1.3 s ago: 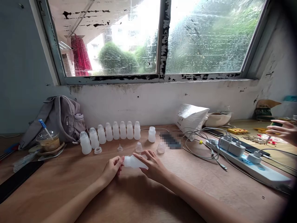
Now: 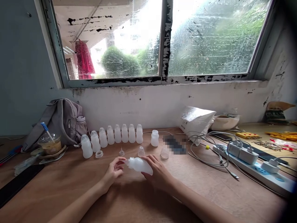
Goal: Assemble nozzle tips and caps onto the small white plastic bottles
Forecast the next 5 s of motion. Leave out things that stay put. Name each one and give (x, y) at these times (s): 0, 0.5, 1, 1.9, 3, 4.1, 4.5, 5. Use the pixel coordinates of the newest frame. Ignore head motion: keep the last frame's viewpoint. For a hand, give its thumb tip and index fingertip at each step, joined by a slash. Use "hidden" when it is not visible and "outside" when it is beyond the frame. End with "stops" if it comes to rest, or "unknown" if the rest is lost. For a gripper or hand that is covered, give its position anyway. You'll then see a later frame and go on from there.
small white plastic bottle: (141, 165) (140, 173) (143, 170) (150, 156) (147, 169) (147, 163) (145, 163) (146, 139)
clear plastic cap: (141, 151) (141, 151) (141, 151) (123, 156) (130, 170) (149, 151) (146, 150) (146, 130)
left hand: (127, 167)/(127, 162) (131, 174)/(132, 168) (134, 173)/(134, 161) (122, 154)/(122, 152) (132, 175)/(131, 167) (123, 158)/(124, 157) (125, 160)/(126, 159) (126, 164)/(126, 162)
right hand: (145, 172)/(140, 158) (142, 182)/(138, 167) (146, 176)/(145, 167) (153, 151)/(152, 154) (149, 157)/(148, 164) (144, 168)/(144, 156) (145, 160)/(146, 146) (144, 131)/(146, 129)

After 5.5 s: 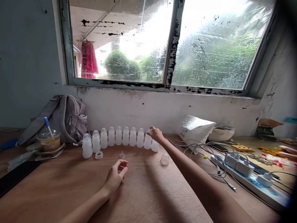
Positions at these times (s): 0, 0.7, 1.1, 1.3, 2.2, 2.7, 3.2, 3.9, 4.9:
white screw collar ring: (99, 155) (111, 158) (119, 160) (126, 165) (134, 175) (134, 173) (138, 171) (139, 176) (138, 177)
clear nozzle tip: (122, 155) (128, 165) (132, 173) (133, 174) (134, 173) (134, 172) (136, 171) (137, 175) (135, 176)
left hand: (127, 166)/(128, 164) (105, 158)/(103, 155) (119, 163)/(119, 163) (127, 169)/(126, 163) (136, 182)/(137, 169) (133, 168)/(133, 170) (134, 169)/(135, 167) (133, 185)/(139, 175) (133, 178)/(137, 175)
right hand: (148, 132)/(150, 129) (123, 157)/(120, 154) (136, 175)/(130, 171) (140, 180)/(132, 178) (145, 175)/(138, 171) (142, 177)/(136, 170) (141, 172)/(142, 172) (142, 174)/(142, 171) (140, 176)/(138, 172)

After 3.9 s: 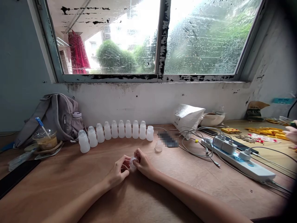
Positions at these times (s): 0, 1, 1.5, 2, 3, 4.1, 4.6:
small white plastic bottle: (150, 133) (150, 133) (150, 133) (149, 133) (138, 159) (138, 158) (139, 162)
white screw collar ring: (133, 163) (132, 164) (127, 160) (126, 160) (128, 158) (127, 157) (129, 160)
clear nozzle tip: (131, 162) (130, 163) hidden hidden (125, 159) (124, 157) (125, 159)
left hand: (128, 171)/(133, 162) (127, 166)/(131, 163) (123, 161)/(127, 157) (122, 161)/(127, 156) (125, 155)/(124, 162) (123, 154)/(125, 160) (125, 161)/(127, 157)
right hand: (136, 161)/(136, 158) (134, 163)/(132, 160) (146, 141)/(145, 139) (147, 135)/(151, 134) (141, 164)/(137, 152) (140, 164)/(138, 152) (140, 169)/(137, 157)

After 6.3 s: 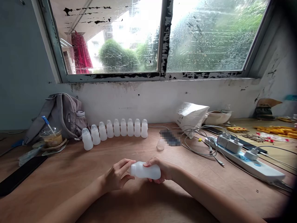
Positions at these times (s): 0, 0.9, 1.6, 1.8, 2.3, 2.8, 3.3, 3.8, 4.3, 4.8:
small white plastic bottle: (147, 171) hidden (132, 158) (130, 156) (130, 159) (130, 159) (130, 160) (129, 161) stops
clear plastic cap: (160, 145) (160, 145) (160, 145) (160, 145) (152, 148) (145, 154) (142, 158) (141, 161) stops
white screw collar ring: (133, 170) hidden (140, 151) (137, 150) (138, 156) (138, 156) hidden hidden hidden hidden
clear nozzle tip: hidden hidden (144, 148) (141, 148) (142, 155) (142, 155) hidden hidden hidden hidden
left hand: (132, 177)/(136, 163) (133, 166)/(134, 153) (129, 167)/(133, 150) (126, 164)/(131, 149) (126, 166)/(134, 154) (125, 166)/(133, 154) (125, 167)/(132, 154) (128, 168)/(131, 156) (127, 168)/(130, 158) (128, 169)/(129, 158)

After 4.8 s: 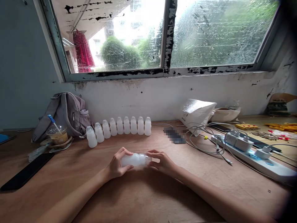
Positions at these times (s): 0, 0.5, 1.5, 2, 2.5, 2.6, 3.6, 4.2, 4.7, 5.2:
small white plastic bottle: (133, 160) hidden (137, 161) (153, 135) (153, 129) stops
small white plastic bottle: (91, 138) (91, 138) (91, 138) (91, 138) (91, 138) (91, 138) (91, 138) (91, 137) (105, 137) (134, 144)
clear plastic cap: (147, 160) (148, 150) (141, 147) (157, 126) (155, 122) stops
clear plastic cap: (90, 129) (90, 129) (90, 129) (90, 129) (90, 129) (90, 129) (90, 129) (89, 130) (110, 130) (140, 141)
left hand: (132, 167)/(133, 156) (136, 160)/(137, 152) (144, 173)/(140, 160) (140, 170)/(140, 158) (139, 170)/(140, 158) (139, 170)/(140, 158) (130, 160)/(131, 156) (95, 135)/(79, 131) (106, 141)/(103, 135) (134, 149)/(133, 139)
right hand: (148, 165)/(143, 155) (151, 149)/(147, 144) (142, 168)/(142, 158) (155, 139)/(156, 136) (155, 133)/(154, 130) (155, 133)/(154, 130) (149, 137)/(148, 137) (139, 145)/(137, 144) (138, 144)/(138, 144) (141, 135)/(140, 141)

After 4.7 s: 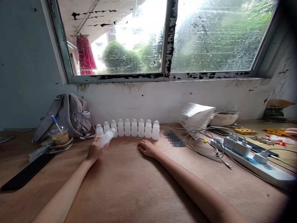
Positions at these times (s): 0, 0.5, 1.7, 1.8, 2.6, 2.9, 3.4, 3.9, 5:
small white plastic bottle: (106, 138) (135, 146) (132, 152) (132, 152) (141, 149) (139, 145) (139, 152) (138, 153) (138, 147)
clear plastic cap: (112, 132) (141, 143) (142, 145) (142, 145) (146, 140) (145, 138) (147, 140) (151, 136) hidden
left hand: (108, 143)/(105, 136) (135, 150)/(134, 141) (133, 145)/(139, 157) (133, 144)/(140, 157) (145, 151)/(144, 147) (142, 150)/(140, 141) (139, 144)/(147, 152) (137, 146)/(146, 154) (143, 149)/(140, 146)
right hand: (139, 146)/(139, 146) (142, 137)/(141, 143) (145, 138)/(146, 145) (145, 138)/(146, 144) (146, 133)/(148, 139) (146, 131)/(147, 138) (147, 131)/(151, 138) (150, 129)/(152, 136) (139, 134)/(145, 142)

